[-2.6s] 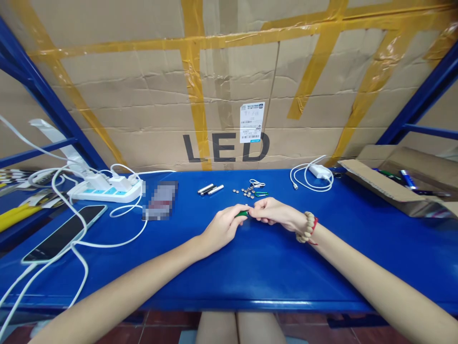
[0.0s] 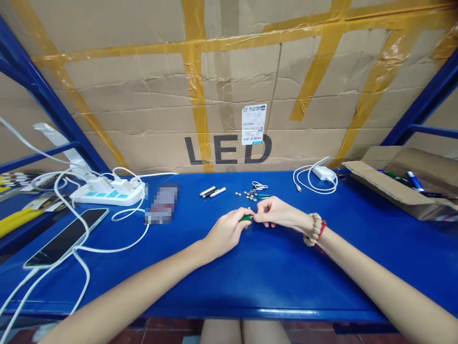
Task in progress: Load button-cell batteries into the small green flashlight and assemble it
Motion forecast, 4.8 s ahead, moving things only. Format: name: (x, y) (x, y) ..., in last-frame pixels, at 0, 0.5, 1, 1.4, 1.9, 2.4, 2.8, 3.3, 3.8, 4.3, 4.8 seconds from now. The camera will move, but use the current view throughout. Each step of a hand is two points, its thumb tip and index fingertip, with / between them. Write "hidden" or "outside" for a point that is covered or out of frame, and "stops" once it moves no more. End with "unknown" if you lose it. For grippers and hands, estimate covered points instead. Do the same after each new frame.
small green flashlight: (246, 218) (243, 210) (243, 209) (244, 210) (244, 211) (245, 217) (245, 218) (243, 212) (242, 211) (243, 211) (247, 216)
left hand: (248, 220)/(256, 218) (245, 211)/(252, 210) (246, 211)/(252, 209) (245, 211)/(251, 213) (245, 212)/(251, 216) (246, 217)/(251, 220) (248, 220)/(249, 221) (247, 213)/(250, 212) (246, 211)/(252, 210) (247, 213)/(252, 214) (249, 217)/(254, 219)
right hand: (249, 221)/(262, 220) (246, 211)/(258, 215) (248, 209)/(247, 204) (250, 210)/(248, 205) (252, 212)/(248, 207) (252, 215)/(252, 220) (252, 215)/(254, 217) (250, 213)/(252, 215) (248, 209)/(250, 210) (248, 207)/(251, 209) (252, 215)/(258, 219)

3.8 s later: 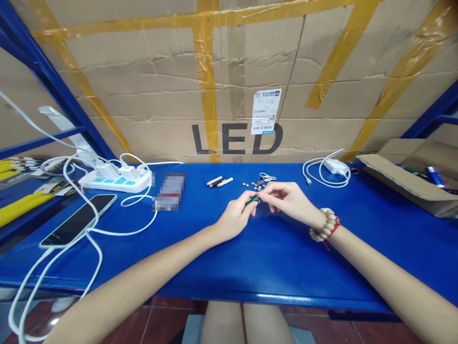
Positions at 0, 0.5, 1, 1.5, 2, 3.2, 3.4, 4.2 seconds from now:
small green flashlight: (252, 201) (252, 201) (257, 206) (258, 209) (256, 202) (255, 208) (253, 207) (252, 204)
left hand: (256, 201)/(262, 200) (257, 202)/(262, 204) (260, 207)/(265, 209) (258, 210)/(267, 209) (257, 204)/(264, 205) (257, 208)/(264, 211) (256, 207)/(261, 210) (255, 204)/(261, 206)
right hand: (260, 198)/(261, 200) (259, 196)/(261, 199) (263, 205)/(268, 209) (262, 208)/(277, 209) (262, 202)/(261, 195) (262, 208)/(264, 211) (258, 207)/(265, 210) (258, 204)/(263, 207)

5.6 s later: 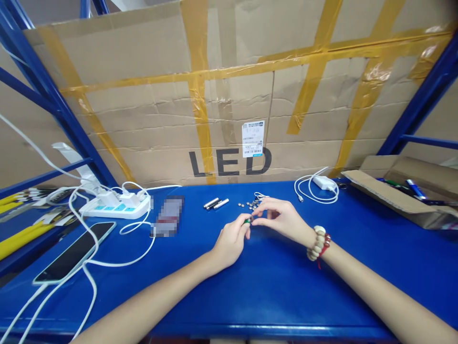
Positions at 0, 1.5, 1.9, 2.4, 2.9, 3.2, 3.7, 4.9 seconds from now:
small green flashlight: (248, 221) (251, 229) (249, 230) (247, 229) (248, 228) (247, 228) (247, 227) (250, 225)
left hand: (248, 222)/(254, 226) (251, 231)/(257, 240) (251, 230)/(257, 240) (250, 229)/(258, 229) (252, 229)/(259, 228) (252, 229)/(258, 228) (251, 228)/(257, 228) (251, 226)/(256, 231)
right hand: (252, 222)/(252, 217) (255, 229)/(258, 234) (254, 229)/(262, 233) (251, 228)/(260, 231) (252, 226)/(260, 229) (253, 224)/(260, 228) (253, 224)/(257, 226) (261, 218)/(251, 222)

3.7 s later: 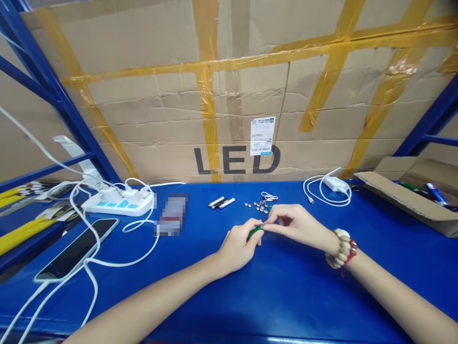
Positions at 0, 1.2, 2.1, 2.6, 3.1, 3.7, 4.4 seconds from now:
small green flashlight: (255, 229) (260, 227) (262, 236) (264, 241) (265, 241) (264, 238) (262, 237)
small silver flashlight end cap: hidden (264, 227) (268, 237) (270, 242) (271, 241) (270, 238) (269, 236)
left hand: (261, 231)/(267, 230) (261, 229)/(266, 234) (262, 237)/(266, 245) (266, 243)/(268, 247) (265, 243)/(269, 248) (264, 240)/(272, 244) (264, 238)/(273, 238)
right hand: (264, 227)/(267, 228) (273, 221)/(262, 225) (266, 236)/(269, 238) (268, 248)/(272, 245) (271, 247)/(271, 241) (269, 242)/(272, 236) (267, 239)/(272, 234)

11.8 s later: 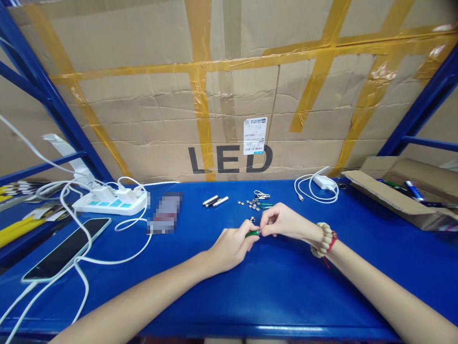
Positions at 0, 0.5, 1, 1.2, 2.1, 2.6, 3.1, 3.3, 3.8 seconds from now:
small silver flashlight end cap: (260, 232) hidden hidden hidden (259, 222) (260, 227) (258, 225) stops
left hand: (256, 236)/(258, 237) (253, 233)/(256, 235) (253, 233)/(256, 233) (252, 233)/(257, 234) (254, 225)/(258, 225) (256, 227)/(264, 227) (253, 227)/(258, 224) stops
right hand: (257, 234)/(260, 234) (256, 232)/(260, 236) (254, 232)/(261, 236) (251, 235)/(264, 246) (257, 216)/(271, 234) (258, 223)/(277, 237) (256, 221)/(266, 231) (255, 219)/(264, 229) (256, 223)/(262, 230)

